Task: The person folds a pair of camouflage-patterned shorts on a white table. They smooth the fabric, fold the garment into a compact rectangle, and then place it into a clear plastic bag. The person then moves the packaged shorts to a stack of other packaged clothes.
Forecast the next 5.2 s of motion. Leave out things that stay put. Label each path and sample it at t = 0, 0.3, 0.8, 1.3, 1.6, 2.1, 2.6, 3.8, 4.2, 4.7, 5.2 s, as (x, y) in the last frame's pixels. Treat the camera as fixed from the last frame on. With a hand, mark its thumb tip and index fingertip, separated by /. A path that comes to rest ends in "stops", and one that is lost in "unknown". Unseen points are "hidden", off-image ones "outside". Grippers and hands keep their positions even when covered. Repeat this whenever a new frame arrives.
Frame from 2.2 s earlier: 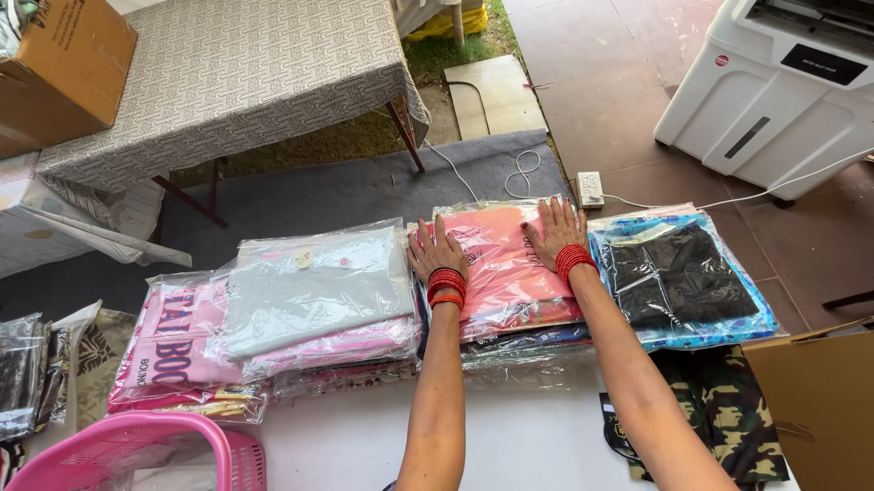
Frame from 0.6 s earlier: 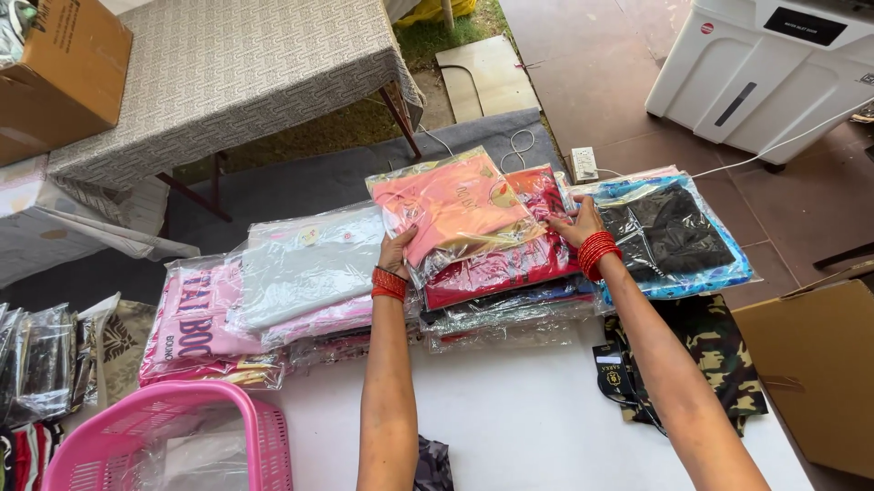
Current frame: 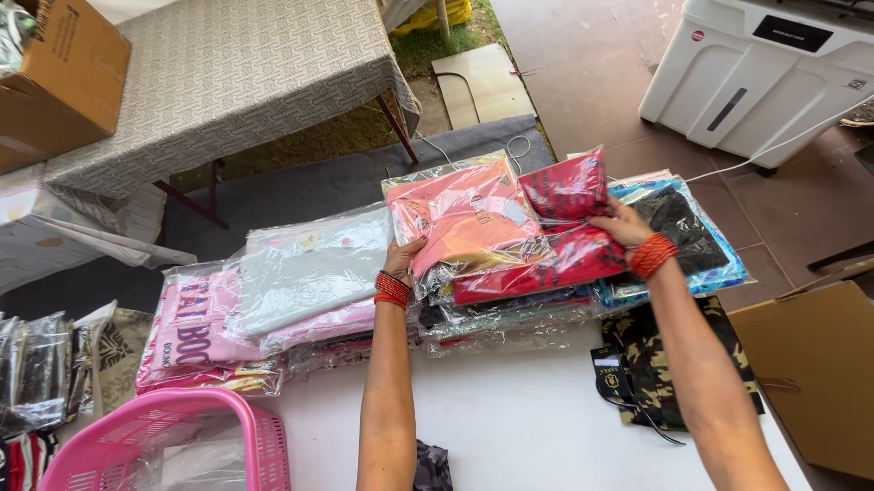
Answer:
coral shirt packets in clear plastic: (464, 218) (473, 219) (481, 213) (471, 208) (456, 207) (506, 234) hidden hidden hidden hidden hidden
red printed shirt in clear plastic: (549, 239) (577, 239) (585, 240) (600, 236) (612, 233) (601, 228) (535, 226) (499, 230) stops
grey-black camouflage pants: (432, 468) (432, 468) (432, 468) (432, 468) (432, 468) (432, 468) (432, 468) (432, 468) outside outside outside
left hand: (423, 240)/(416, 225) (439, 240)/(430, 225) (443, 234)/(441, 223) (432, 233)/(435, 227) (419, 237)/(413, 228) (470, 251)/(461, 232) (430, 225)/(423, 200) (471, 256)/(464, 228) (437, 433)/(413, 406) (410, 485)/(396, 470) outside
right hand: (590, 220)/(592, 194) (632, 234)/(654, 212) (504, 318)/(505, 283) (561, 251)/(558, 241) (634, 243)/(633, 232) (563, 227)/(562, 216) (479, 276)/(460, 265) (545, 249)/(557, 220) (536, 399)/(531, 365) outside (585, 442)/(575, 442)

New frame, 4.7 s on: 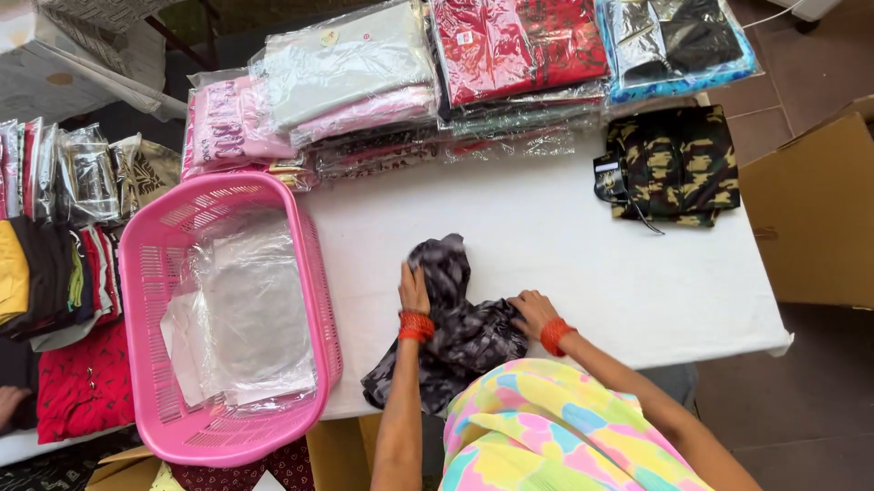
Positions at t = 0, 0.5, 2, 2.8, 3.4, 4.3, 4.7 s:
grey-black camouflage pants: (448, 334) (476, 274) (521, 352) (546, 333) (482, 352) (605, 467) (545, 382)
left hand: (419, 268)/(406, 261) (504, 274)/(474, 238) (453, 295)/(456, 266) (465, 296)/(434, 268) (340, 198)/(319, 181) (617, 328)/(606, 186) (597, 237)/(540, 152)
right hand: (511, 317)/(507, 287) (576, 190)/(566, 194) (696, 139)/(714, 129) (753, 154)/(706, 144) (719, 203)/(724, 173) (670, 182)/(632, 174) (605, 152)/(610, 127)

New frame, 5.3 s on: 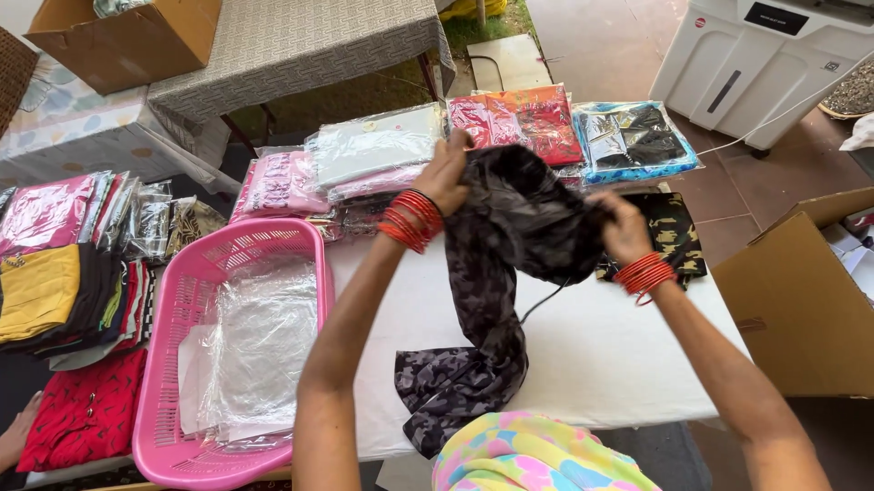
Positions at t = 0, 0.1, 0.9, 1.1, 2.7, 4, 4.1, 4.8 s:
grey-black camouflage pants: (498, 266) (491, 273) (533, 280) (532, 281) (560, 307) (738, 211) (742, 213) (490, 208)
left hand: (467, 181)/(472, 145) (438, 187)/(448, 164) (428, 202)/(447, 198) (425, 204)/(428, 201) (587, 232)/(623, 163) unknown
right hand: (605, 223)/(588, 202) (626, 206)/(611, 185) (689, 160)/(669, 150) (686, 168)/(680, 135) (596, 223)/(603, 226) (631, 256)/(637, 245) (637, 271)/(643, 247) (635, 358)/(624, 338)

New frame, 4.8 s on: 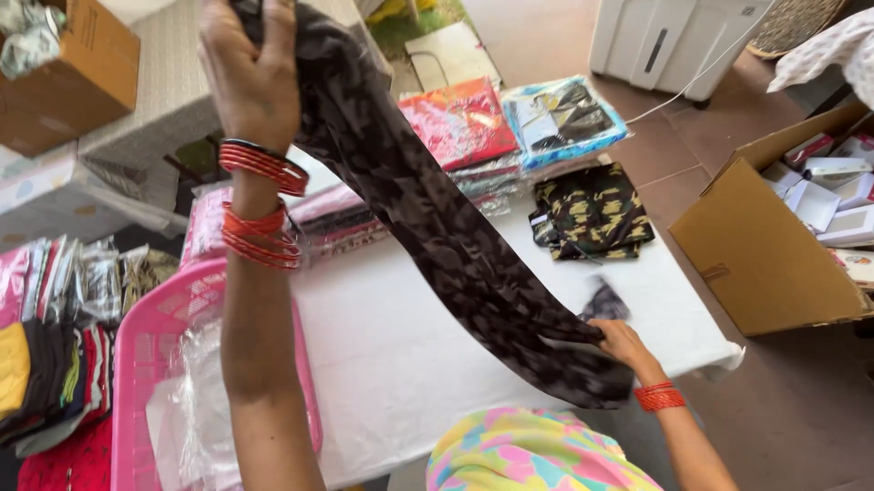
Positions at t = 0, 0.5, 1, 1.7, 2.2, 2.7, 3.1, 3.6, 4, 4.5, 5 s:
grey-black camouflage pants: (430, 225) (368, 236) (340, 259) (334, 281) (334, 275) (336, 290) (331, 290) (309, 304) (310, 302) stops
left hand: outside/(253, 36) (128, 99)/(123, 111) (105, 133)/(83, 157) (116, 178)/(114, 176) (129, 195)/(128, 191) (62, 238)/(85, 243) (49, 280)/(65, 280) (68, 266)/(66, 267) (64, 280)/(59, 280) (86, 262)/(83, 263) (93, 262)/(91, 263)
right hand: (604, 338)/(591, 320) (589, 291)/(605, 279) (535, 356)/(539, 351) (557, 374)/(580, 361) (565, 347)/(567, 340) (607, 322)/(611, 318) (605, 310)/(600, 306) (550, 274)/(547, 270) (550, 285)/(557, 272) (546, 274)/(560, 265) (544, 279)/(554, 276)

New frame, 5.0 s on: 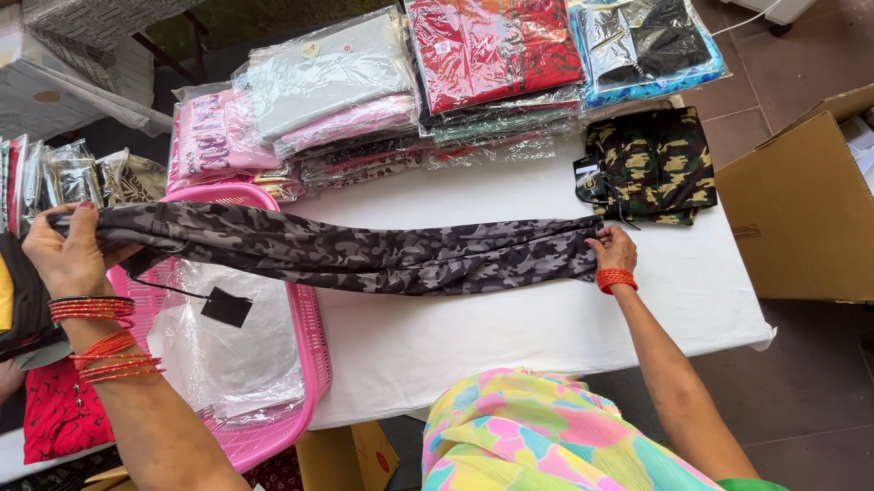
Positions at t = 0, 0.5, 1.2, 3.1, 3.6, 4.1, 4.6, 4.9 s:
grey-black camouflage pants: (341, 255) (342, 257) (343, 252) (515, 269) (527, 179) (526, 273) (533, 283) (528, 282)
left hand: (87, 209)/(84, 209) (85, 210)/(84, 211) (3, 225)/(32, 223) (221, 228)/(225, 225) (270, 196)/(267, 190) (310, 300)/(309, 288) (356, 303)/(356, 296) (446, 330)/(451, 324)
right hand: (586, 240)/(598, 238) (594, 239)/(596, 226) (663, 281)/(661, 267) unknown

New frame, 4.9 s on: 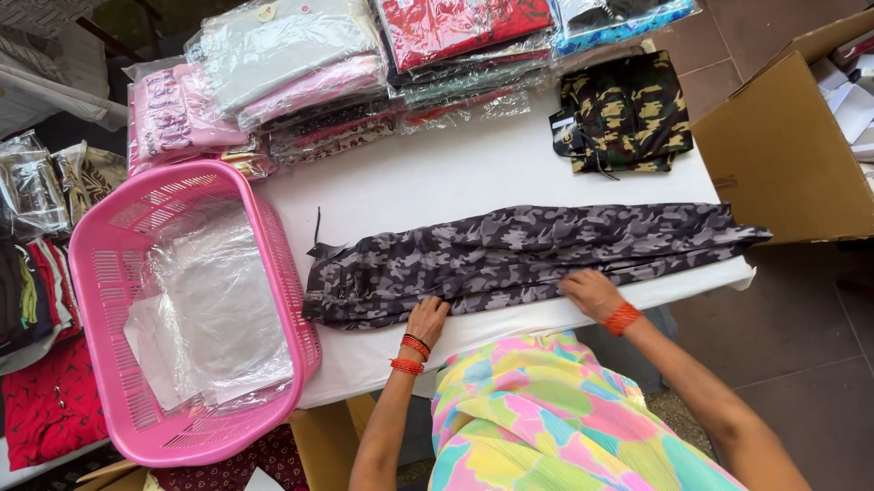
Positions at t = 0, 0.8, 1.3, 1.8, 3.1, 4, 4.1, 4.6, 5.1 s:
grey-black camouflage pants: (519, 256) (514, 263) (515, 275) (515, 275) (516, 276) (518, 272) (521, 269) (525, 262) (521, 253)
left hand: (438, 311)/(444, 305) (414, 322)/(416, 318) (416, 322)/(415, 310) (403, 310)/(403, 303) (411, 313)/(411, 310) (417, 331)/(418, 328) (412, 324)/(413, 321) (393, 313)/(396, 305) (355, 292)/(359, 283)
right hand: (569, 294)/(563, 286) (540, 299)/(538, 298) (539, 302)/(538, 290) (541, 282)/(539, 274) (550, 312)/(549, 305) (560, 305)/(552, 298) (568, 301)/(557, 294) (656, 265)/(640, 265) (696, 260)/(687, 254)

